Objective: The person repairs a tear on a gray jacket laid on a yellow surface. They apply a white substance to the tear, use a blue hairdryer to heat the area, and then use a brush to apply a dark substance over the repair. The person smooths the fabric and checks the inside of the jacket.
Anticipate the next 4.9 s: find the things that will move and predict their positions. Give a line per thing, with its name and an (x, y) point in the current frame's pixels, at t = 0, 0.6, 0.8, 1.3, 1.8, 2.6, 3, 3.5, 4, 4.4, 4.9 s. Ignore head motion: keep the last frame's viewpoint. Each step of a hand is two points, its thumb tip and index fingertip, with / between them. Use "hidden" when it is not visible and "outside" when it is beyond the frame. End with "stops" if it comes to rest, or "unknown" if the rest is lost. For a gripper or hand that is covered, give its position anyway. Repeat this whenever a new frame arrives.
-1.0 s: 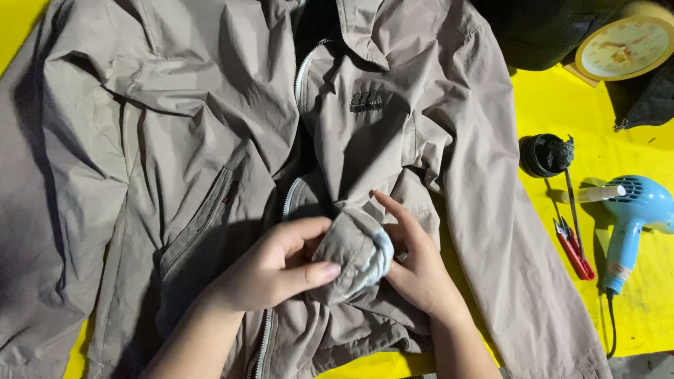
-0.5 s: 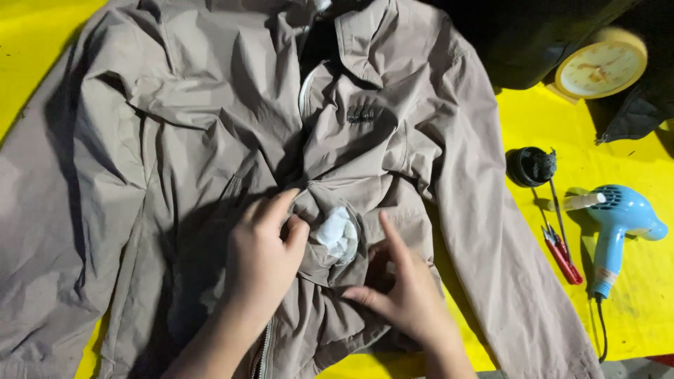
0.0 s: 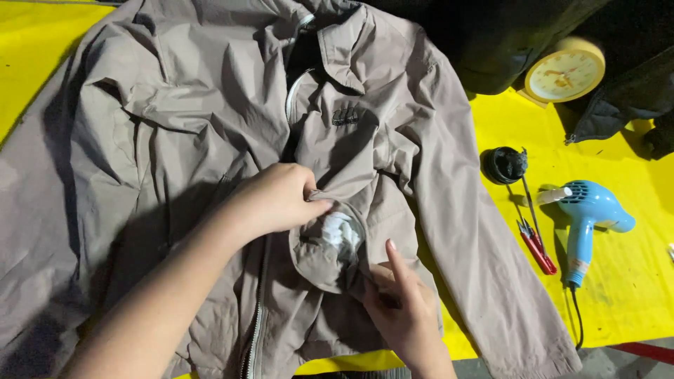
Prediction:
gray jacket: (282, 189) (285, 188) (286, 186) (285, 189) (289, 182) (308, 164) (308, 161) (303, 161) (296, 169) (292, 169) (288, 169)
long thin brush with dark fuzzy tip: (527, 193) (527, 193) (527, 193) (527, 193) (527, 193) (527, 193) (534, 195) (547, 187) (535, 189) (564, 164) (357, 211)
left hand: (328, 203)/(305, 199) (335, 166)/(349, 161) (350, 154)/(322, 162) (364, 155)/(329, 150) (358, 153)/(322, 156) (325, 178)/(313, 181) (320, 181)/(313, 182) (315, 181)/(309, 176) (322, 180)/(317, 181) (318, 178)/(316, 187) (309, 173)/(286, 195)
right hand: (375, 280)/(394, 244) (358, 280)/(381, 248) (374, 261)/(385, 248) (381, 260)/(401, 215) (345, 245)/(365, 206) (542, 227)/(559, 223) (547, 229)/(571, 220) (559, 229)/(564, 223) (558, 222)/(555, 218) (581, 213)/(575, 204) (401, 281)/(393, 251)

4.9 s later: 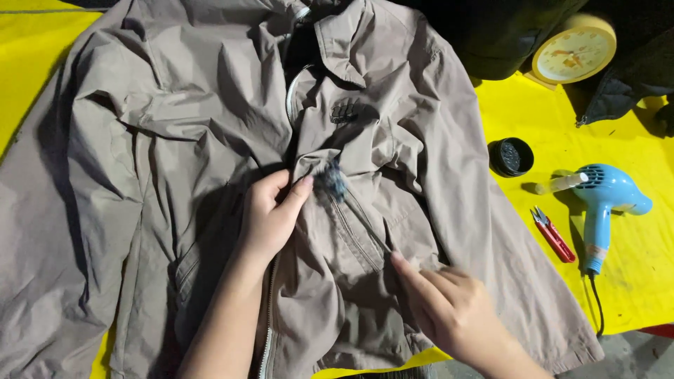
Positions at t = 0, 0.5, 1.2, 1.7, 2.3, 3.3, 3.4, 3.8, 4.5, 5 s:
gray jacket: (284, 177) (283, 177) (286, 177) (287, 179) (289, 177) (288, 178) (286, 176) (289, 178) (297, 173) (306, 172)
long thin brush with dark fuzzy tip: (360, 217) (409, 283) (410, 291) (363, 221) (421, 297) (426, 293) (409, 257) (376, 243) (557, 195) (536, 188)
left hand: (307, 179)/(284, 204) (308, 180)/(292, 203) (312, 181)/(298, 204) (309, 180)/(301, 200) (311, 181)/(310, 196) (314, 180)/(300, 203) (312, 179)/(301, 203) (310, 184)/(309, 194) (311, 186)/(309, 196) (332, 195)/(319, 200)
right hand: (411, 289)/(400, 258) (463, 338)/(451, 310) (464, 338)/(442, 314) (412, 286)/(403, 258) (474, 339)/(457, 318) (480, 329)/(473, 315) (475, 308)/(462, 295) (432, 281)/(417, 275) (587, 224)/(577, 223) (577, 226)/(582, 225)

